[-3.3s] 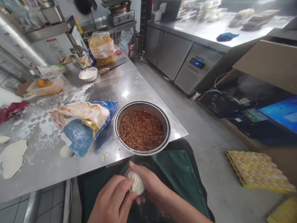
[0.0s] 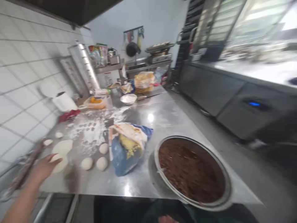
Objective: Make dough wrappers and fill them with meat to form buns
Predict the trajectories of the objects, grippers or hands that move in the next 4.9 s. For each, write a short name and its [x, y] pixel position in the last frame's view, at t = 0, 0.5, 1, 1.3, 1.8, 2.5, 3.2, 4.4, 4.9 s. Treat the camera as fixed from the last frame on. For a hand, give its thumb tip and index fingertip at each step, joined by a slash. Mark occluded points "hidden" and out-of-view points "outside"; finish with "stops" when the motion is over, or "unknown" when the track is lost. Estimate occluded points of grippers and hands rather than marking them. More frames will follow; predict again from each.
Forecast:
round dough wrapper: [59, 163] [95, 180] outside outside outside outside outside outside outside
metal spoon: [162, 169] [162, 169] [177, 164] [181, 166] [187, 170] [196, 176] hidden hidden hidden

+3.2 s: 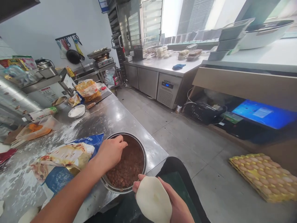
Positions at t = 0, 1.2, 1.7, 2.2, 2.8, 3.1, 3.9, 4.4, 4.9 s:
round dough wrapper: [154, 199] [156, 191] [154, 192] [155, 193] [162, 182] [138, 171] [140, 172] [154, 172] [147, 172]
portion of minced meat filling: hidden hidden hidden hidden hidden hidden [140, 169] [154, 171] [147, 170]
left hand: [121, 148]/[126, 150] [101, 178]/[107, 181] [112, 169]/[116, 167] [130, 180]/[139, 174] [125, 174]/[131, 175] [125, 167]/[133, 166] [115, 157]/[124, 155] [126, 168]/[130, 164] [125, 162]/[133, 159]
right hand: [157, 174]/[140, 174] [160, 167]/[143, 167] [159, 169]/[143, 168] [158, 169]/[143, 169] [162, 165]/[155, 160] [147, 151]/[136, 150] [150, 153]/[138, 150] [161, 155]/[150, 151] [156, 154]/[145, 151]

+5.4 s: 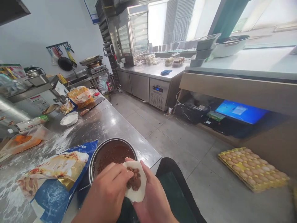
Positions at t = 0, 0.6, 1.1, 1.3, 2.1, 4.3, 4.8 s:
round dough wrapper: [135, 181] [134, 183] [135, 185] [132, 186] [151, 185] hidden hidden
portion of minced meat filling: [135, 179] [133, 182] [136, 184] [131, 184] [151, 183] hidden hidden
left hand: [122, 178]/[134, 176] [124, 180]/[131, 176] [125, 185]/[134, 185] [122, 185]/[132, 182] [116, 183]/[119, 185] [70, 165]/[75, 156] [66, 174]/[67, 175]
right hand: [140, 159]/[129, 158] [141, 160]/[128, 160] [139, 161]/[127, 162] [138, 162]/[126, 163] [153, 167]/[145, 163] unknown

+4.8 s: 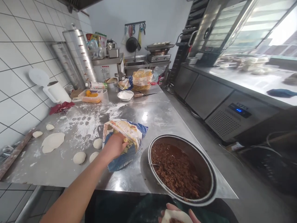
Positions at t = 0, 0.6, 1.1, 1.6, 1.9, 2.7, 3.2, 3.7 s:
round dough wrapper: hidden [156, 218] [164, 220] [165, 222] [163, 219] outside outside outside
portion of minced meat filling: hidden [157, 219] [164, 219] [164, 217] [164, 217] outside outside outside
pinch of shredded cheese: [125, 142] [122, 150] [160, 218] [163, 217] [164, 216] outside outside outside
left hand: [127, 142]/[125, 143] [125, 152]/[126, 149] [154, 216]/[166, 207] [158, 222]/[168, 218] [154, 221]/[165, 219] [154, 210]/[162, 208] [156, 213]/[161, 209] [155, 218]/[162, 219]

